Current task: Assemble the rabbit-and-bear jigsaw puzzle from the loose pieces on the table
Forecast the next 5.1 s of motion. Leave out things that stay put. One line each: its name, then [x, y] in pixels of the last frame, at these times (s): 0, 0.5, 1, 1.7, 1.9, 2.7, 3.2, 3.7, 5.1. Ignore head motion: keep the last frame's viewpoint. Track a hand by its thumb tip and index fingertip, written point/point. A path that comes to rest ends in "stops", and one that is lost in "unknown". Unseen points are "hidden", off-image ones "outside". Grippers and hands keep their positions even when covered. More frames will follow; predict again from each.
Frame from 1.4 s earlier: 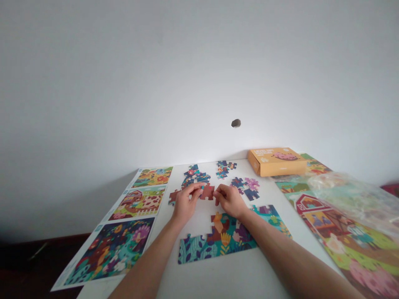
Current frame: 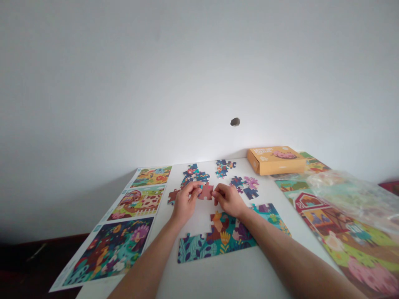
reddish-brown puzzle piece: [206, 192] [208, 191] [210, 192] [209, 193] [211, 198] [205, 214] [203, 226] stops
left hand: [199, 188]/[202, 185] [200, 189]/[202, 185] [205, 193]/[205, 188] [205, 195]/[207, 183] [206, 197]/[209, 189] [202, 205]/[203, 207] [201, 214]/[201, 215] [199, 207]/[199, 213] [196, 201]/[199, 206]
right hand: [214, 194]/[215, 199] [215, 190]/[215, 196] [216, 187]/[215, 191] [215, 188]/[215, 195] [215, 188]/[216, 196] [208, 203]/[213, 209] [206, 217]/[210, 216] [206, 224]/[208, 218] [206, 235]/[206, 216]

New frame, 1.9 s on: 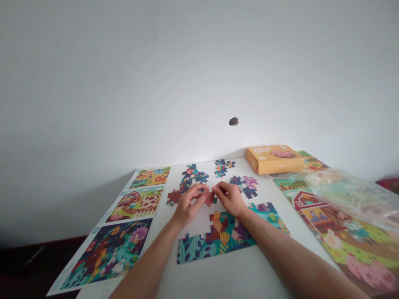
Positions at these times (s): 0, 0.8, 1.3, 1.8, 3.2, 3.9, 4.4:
reddish-brown puzzle piece: [210, 198] [204, 214] [202, 226] [200, 226] [199, 225] [207, 200] [204, 195]
left hand: [206, 197]/[208, 189] [202, 205]/[202, 207] [200, 214]/[201, 216] [198, 208]/[198, 214] [195, 201]/[198, 206] [206, 201]/[209, 200] [204, 199]/[208, 197]
right hand: [214, 188]/[215, 196] [208, 203]/[212, 209] [206, 217]/[210, 216] [205, 224]/[207, 218] [205, 236]/[206, 216] [225, 186]/[229, 176] [231, 185]/[235, 177]

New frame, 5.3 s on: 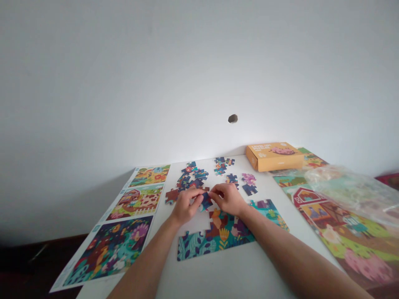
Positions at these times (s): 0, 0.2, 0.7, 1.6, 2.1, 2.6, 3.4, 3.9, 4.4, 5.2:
reddish-brown puzzle piece: [204, 192] [204, 192] [204, 192] [204, 192] [204, 192] [204, 192] [204, 192] [204, 192] [204, 194] [198, 181]
dark blue puzzle piece with teal pattern: [206, 201] [202, 215] [204, 221] [204, 221] [203, 220] [202, 207] [212, 193] [213, 195] [213, 196] [208, 188]
brown puzzle piece with light blue tab: [172, 195] [172, 195] [172, 195] [172, 195] [172, 195] [172, 195] hidden hidden hidden [187, 191]
left hand: [203, 196]/[206, 198] [203, 206]/[200, 213] [204, 209]/[201, 216] [203, 207]/[201, 213] [200, 195]/[199, 202] [199, 192]/[199, 200] [179, 190]/[176, 180] [186, 189]/[182, 181] [191, 184]/[188, 175] [180, 194]/[185, 183]
right hand: [210, 194]/[210, 197] [209, 208]/[211, 211] [212, 212]/[213, 215] [211, 214]/[210, 212] [208, 228]/[208, 213] [207, 205]/[210, 199] [219, 191]/[217, 189] [218, 190]/[216, 189] [213, 188]/[214, 191] [214, 191]/[214, 193]

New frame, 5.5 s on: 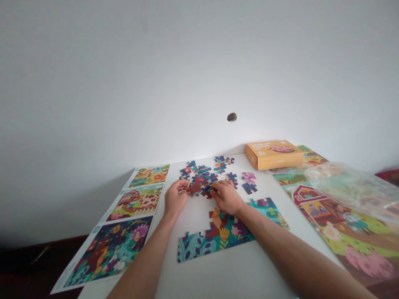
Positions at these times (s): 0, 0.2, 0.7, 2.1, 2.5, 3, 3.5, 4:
dark blue puzzle piece with teal pattern: [208, 190] [210, 187] [209, 191] [210, 203] [211, 203] [216, 186] [214, 189] [213, 189]
brown puzzle piece with light blue tab: [194, 189] [194, 188] [194, 188] [196, 188] [197, 188] [199, 194] [203, 211] [201, 224]
left hand: [185, 192]/[189, 182] [195, 191]/[192, 182] [198, 192]/[192, 183] [196, 187]/[196, 182] [195, 185]/[197, 183] [196, 188]/[198, 183] [204, 200]/[206, 201] [207, 213]/[206, 213]
right hand: [213, 191]/[212, 193] [216, 187]/[215, 189] [213, 187]/[210, 186] [214, 196]/[212, 199] [215, 196]/[213, 198] [223, 183]/[220, 185] [220, 186]/[220, 185] [215, 187]/[217, 196]

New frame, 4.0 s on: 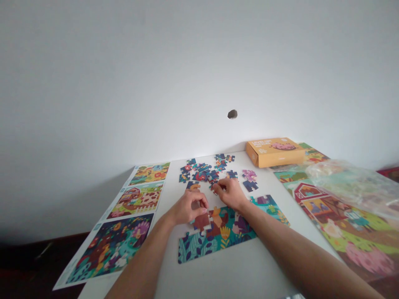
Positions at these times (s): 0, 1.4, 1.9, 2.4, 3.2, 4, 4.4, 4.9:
left hand: [207, 211]/[207, 211] [209, 209]/[206, 212] [207, 222]/[206, 209] [210, 220]/[206, 208] [211, 227]/[205, 208] [209, 228]/[206, 208] stops
right hand: [215, 185]/[217, 193] [213, 205]/[210, 193] [212, 210]/[210, 191] stops

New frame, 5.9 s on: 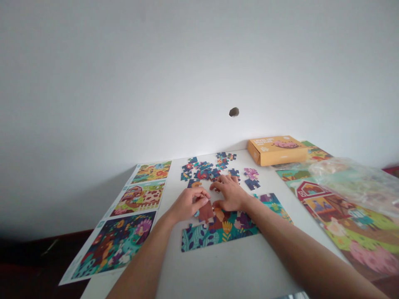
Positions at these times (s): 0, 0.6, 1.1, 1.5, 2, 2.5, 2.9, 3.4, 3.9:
brown puzzle piece with light blue tab: [205, 212] [206, 193] [211, 187] [209, 192] [210, 191] [213, 198] [212, 192] [201, 197] [201, 199]
left hand: [208, 199]/[210, 200] [203, 186]/[205, 183] [206, 191]/[206, 184] [203, 187]/[207, 183] [206, 191]/[207, 187] [207, 192]/[209, 186] [207, 193]/[209, 186] [195, 190]/[199, 190] [199, 191]/[194, 184]
right hand: [214, 207]/[212, 190] [210, 193]/[212, 189] [217, 183]/[217, 184] [214, 189]/[210, 179] [215, 187]/[215, 186] [222, 192]/[215, 191] [220, 189]/[217, 188] [218, 188]/[215, 186] [218, 189]/[218, 181]

